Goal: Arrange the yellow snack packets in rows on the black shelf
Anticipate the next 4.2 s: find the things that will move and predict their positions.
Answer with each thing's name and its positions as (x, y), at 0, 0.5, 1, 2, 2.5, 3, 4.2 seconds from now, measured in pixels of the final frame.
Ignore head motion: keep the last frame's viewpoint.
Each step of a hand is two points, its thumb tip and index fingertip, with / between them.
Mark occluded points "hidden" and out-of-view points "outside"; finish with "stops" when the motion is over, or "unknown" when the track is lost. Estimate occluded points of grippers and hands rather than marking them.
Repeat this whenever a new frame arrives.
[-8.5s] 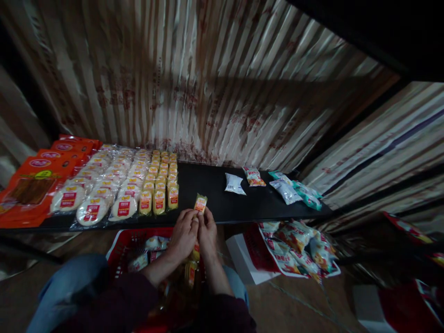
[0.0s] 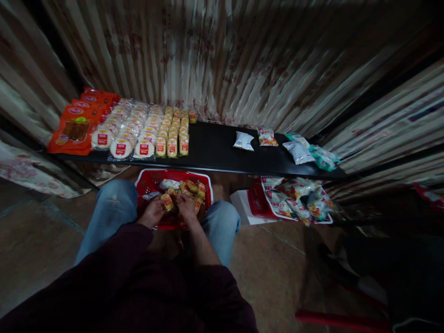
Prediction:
yellow snack packet with red label: (167, 202) (170, 198) (170, 197) (167, 195) (167, 197) (173, 196) (204, 157)
left hand: (166, 202)/(164, 195) (170, 198)/(169, 188) (168, 197)/(167, 192) (167, 194)/(169, 191) (168, 195)/(170, 193) (171, 194)/(173, 193) (202, 165)/(204, 158)
right hand: (179, 198)/(175, 196) (176, 198)/(173, 195) (176, 196)/(173, 194) (175, 195)/(174, 193) (175, 196)/(172, 193) (173, 198)/(173, 193) (206, 163)/(206, 160)

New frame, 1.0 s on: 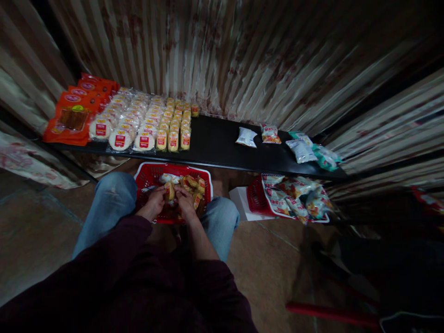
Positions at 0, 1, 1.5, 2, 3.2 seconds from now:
yellow snack packet with red label: (170, 191) (167, 190) (167, 192) (173, 191) (207, 152)
left hand: (168, 191)/(167, 186) (167, 188)/(169, 186) (169, 190)/(171, 187) (172, 189)/(174, 188) (204, 161)/(207, 154)
right hand: (176, 191)/(173, 189) (176, 190)/(175, 188) (175, 191)/(173, 188) (173, 193)/(173, 188) (208, 158)/(208, 155)

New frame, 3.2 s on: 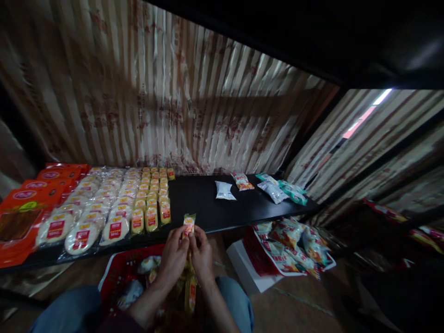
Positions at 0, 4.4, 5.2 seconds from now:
yellow snack packet with red label: (188, 226) (170, 180) (170, 180)
right hand: (190, 233)/(190, 227) (175, 280)/(168, 272) (180, 272)/(173, 267)

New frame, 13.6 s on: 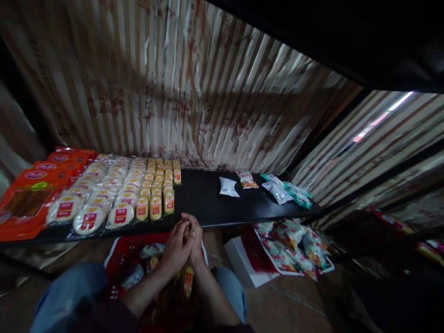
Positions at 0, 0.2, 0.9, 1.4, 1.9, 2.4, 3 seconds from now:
yellow snack packet with red label: hidden hidden (154, 268) (157, 264) (156, 265) (165, 257) (175, 252)
left hand: (191, 234)/(191, 223) (182, 260)/(185, 249) unknown
right hand: (185, 228)/(182, 216) (181, 253)/(174, 244) (162, 284)/(154, 275) unknown

